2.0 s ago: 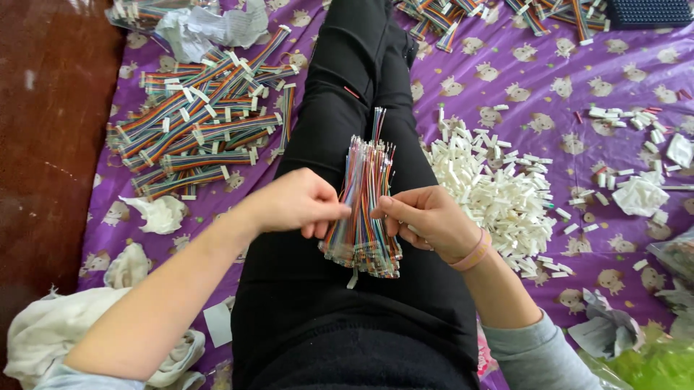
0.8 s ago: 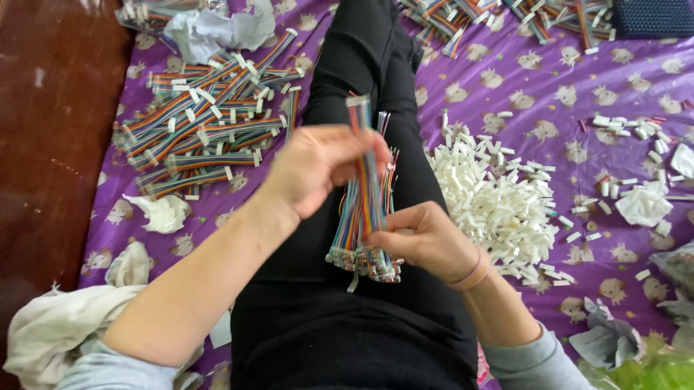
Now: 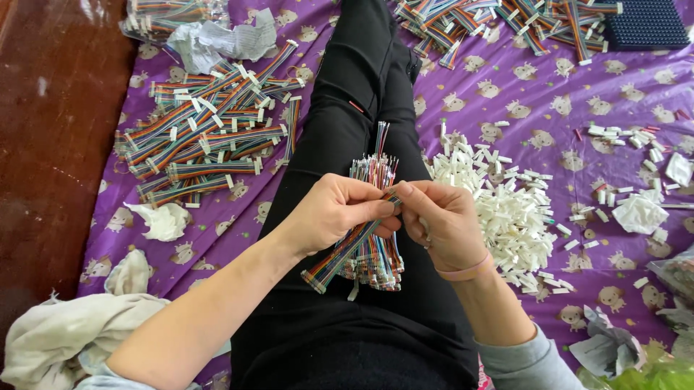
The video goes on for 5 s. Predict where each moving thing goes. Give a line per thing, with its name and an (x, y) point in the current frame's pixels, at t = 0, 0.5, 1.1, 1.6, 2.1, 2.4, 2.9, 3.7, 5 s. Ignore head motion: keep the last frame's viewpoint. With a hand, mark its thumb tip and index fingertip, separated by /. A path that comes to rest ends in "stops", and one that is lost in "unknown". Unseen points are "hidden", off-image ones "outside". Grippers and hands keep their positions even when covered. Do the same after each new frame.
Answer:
rainbow ribbon cable: (349, 244) (351, 246) (346, 241) (329, 238) (343, 250) (340, 243) (318, 241) (313, 236) (313, 252)
handful of white plastic connectors: hidden (420, 233) (418, 237) (415, 223) (415, 239) (405, 249) (435, 251) (429, 251) hidden
small white plastic connector: hidden hidden hidden hidden (390, 221) (389, 209) (390, 225) (384, 227) (376, 224)
left hand: (393, 210)/(398, 211) (395, 208)/(399, 214) (387, 211)/(387, 211) (376, 207)/(378, 209) (388, 234)/(390, 233) (386, 223)/(387, 223) (373, 241)/(373, 240) (369, 241)/(370, 239) (369, 239)/(371, 246)
right hand: (401, 187)/(393, 192) (402, 188)/(390, 193) (398, 192)/(388, 200) (413, 198)/(382, 185) (389, 207)/(379, 193) (394, 202)/(382, 209) (396, 228)/(384, 215) (390, 227)/(383, 219) (379, 231)/(379, 223)

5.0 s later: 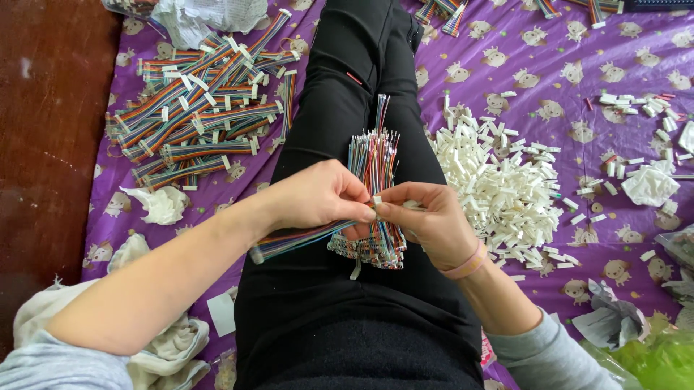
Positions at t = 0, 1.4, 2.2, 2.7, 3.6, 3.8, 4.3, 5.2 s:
rainbow ribbon cable: (312, 233) (353, 195) hidden hidden hidden hidden hidden hidden
rainbow ribbon cable: hidden hidden hidden (352, 197) (372, 106) (366, 100) (359, 129) (351, 194)
handful of white plastic connectors: hidden (416, 228) hidden hidden hidden hidden hidden (424, 179)
small white plastic connector: (376, 203) (384, 190) hidden hidden hidden hidden hidden hidden
left hand: (369, 218)/(372, 225) (372, 200)/(357, 210) (361, 216)/(332, 228) (350, 209)/(338, 223) (392, 161)/(402, 160) (390, 135)/(397, 135) (358, 72)/(369, 76) (398, 162)/(397, 157)
right hand: (379, 210)/(380, 201) (383, 191)/(381, 187) (378, 188)/(378, 209) (375, 191)/(373, 216) (385, 178)/(381, 176) (383, 177)/(382, 175) (380, 192)/(378, 191) (396, 127)/(396, 148)

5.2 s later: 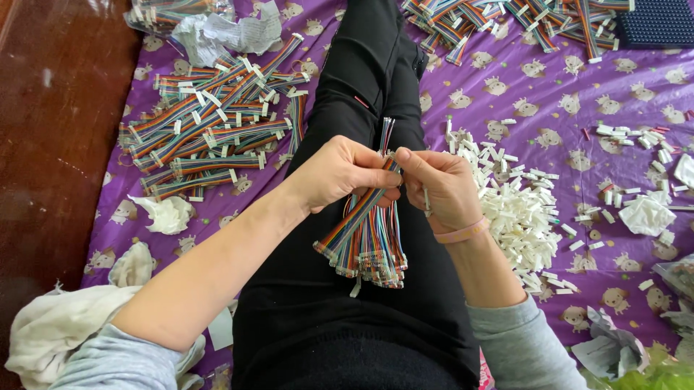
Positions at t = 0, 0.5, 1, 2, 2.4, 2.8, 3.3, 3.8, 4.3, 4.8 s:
rainbow ribbon cable: (356, 213) (352, 220) (339, 206) (343, 219) (339, 213) (325, 211) (323, 210) (323, 210) (321, 211) (321, 216)
handful of white plastic connectors: (427, 202) (424, 200) (417, 193) (417, 207) (425, 219) (432, 212) (431, 211) (428, 204) (424, 201) (417, 201)
small white plastic connector: hidden hidden hidden (399, 191) (394, 190) (394, 195) (391, 192) (390, 196) stops
left hand: (402, 184)/(401, 180) (404, 186)/(403, 181) (389, 177)/(390, 179) (392, 202)/(393, 202) (388, 199)/(387, 200) (383, 208)/(382, 207) (380, 208)/(378, 208) (375, 214)/(374, 210) (373, 217)/(374, 213) (374, 210)/(374, 214)
right hand: (402, 151)/(401, 171) (401, 151)/(399, 171) (425, 168)/(400, 159) (398, 180)/(378, 171) (390, 202)/(381, 188) (401, 194)/(393, 186) (398, 194)/(391, 185) (394, 203)/(390, 193) (393, 207)/(391, 201) (382, 202)/(384, 197)

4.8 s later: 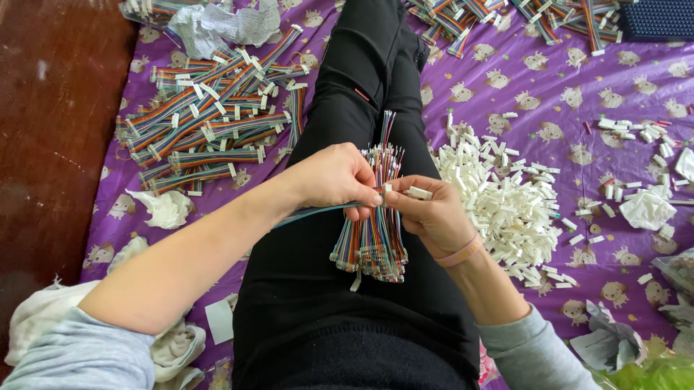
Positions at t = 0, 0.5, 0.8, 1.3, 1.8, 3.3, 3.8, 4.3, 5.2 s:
rainbow ribbon cable: (322, 209) (352, 206) (360, 185) (317, 117) (291, 106) stops
rainbow ribbon cable: hidden hidden hidden hidden (348, 211) (360, 212) (358, 225) (350, 225) (343, 223)
handful of white plastic connectors: (419, 194) (414, 196) (423, 186) (428, 174) hidden hidden hidden hidden (411, 206)
small white plastic connector: (387, 192) (383, 196) (392, 181) (331, 110) hidden hidden hidden hidden hidden
left hand: (375, 203)/(375, 207) (370, 203)/(372, 213) (377, 192)/(368, 201) (327, 144)/(319, 126) (358, 188)/(349, 198) (402, 179)/(402, 178) (398, 194)/(399, 195) (395, 191)/(396, 194) (390, 204)/(392, 210)
right hand: (383, 195)/(385, 190) (382, 200)/(385, 192) (387, 187)/(388, 183) (406, 173)/(404, 168) (398, 183)/(388, 194) (410, 163)/(402, 177) (403, 163)/(395, 176) (399, 164)/(389, 172) (402, 179)/(385, 167)

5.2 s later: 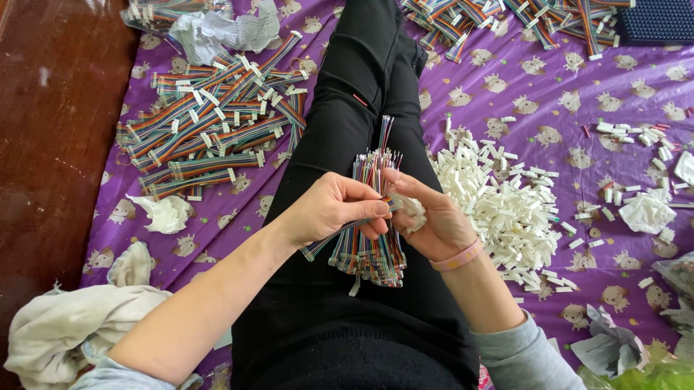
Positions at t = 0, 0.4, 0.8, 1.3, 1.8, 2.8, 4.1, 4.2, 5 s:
rainbow ribbon cable: (342, 229) (341, 222) (342, 230) (344, 224) (330, 227) (322, 219) (316, 224) (315, 223) (317, 236)
handful of white plastic connectors: (410, 211) (416, 210) (414, 218) (413, 236) (427, 232) (434, 235) hidden hidden hidden
small white plastic connector: hidden hidden (395, 201) (389, 201) (391, 206) (391, 209) (381, 213) stops
left hand: (389, 210)/(390, 216) (382, 203)/(384, 209) (390, 215)/(390, 221) (387, 215)/(389, 220) (383, 224)/(382, 228) (373, 219)/(377, 224) (369, 222)/(368, 224) (368, 222)/(368, 225) (371, 224)/(375, 234)
right hand: (400, 185)/(384, 172) (404, 184)/(385, 175) (398, 191)/(385, 178) (392, 215)/(383, 202) (397, 209)/(388, 204) (396, 213)/(390, 207) (384, 213)/(383, 207) (383, 214)/(381, 206) (377, 217)/(380, 210)

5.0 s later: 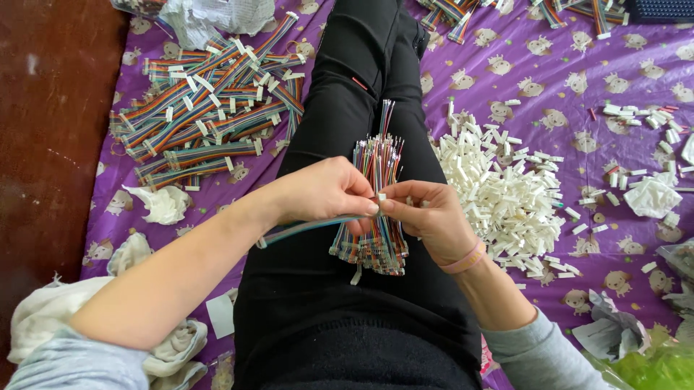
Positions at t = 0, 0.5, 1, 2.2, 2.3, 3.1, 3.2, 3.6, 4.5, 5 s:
rainbow ribbon cable: (317, 224) (353, 209) (353, 189) (233, 113) stops
rainbow ribbon cable: hidden hidden hidden (356, 184) (360, 165) (381, 141) (376, 145) (368, 156) (342, 244) (341, 241)
left hand: (372, 211)/(375, 221) (368, 208)/(368, 224) (373, 198)/(367, 209) (359, 200)/(357, 206) (361, 186)/(371, 189) (390, 196)/(401, 192) (395, 194)/(402, 188) (400, 194)/(401, 195) (395, 202)/(397, 200) (392, 204)/(393, 201)
right hand: (378, 204)/(380, 196) (381, 202)/(382, 195) (384, 191)/(385, 185) (363, 217)/(361, 234) (375, 221)/(371, 232) (384, 203)/(388, 217) (382, 205)/(389, 219) (382, 217)/(387, 229) (398, 169)/(390, 178) (396, 178)/(384, 185)

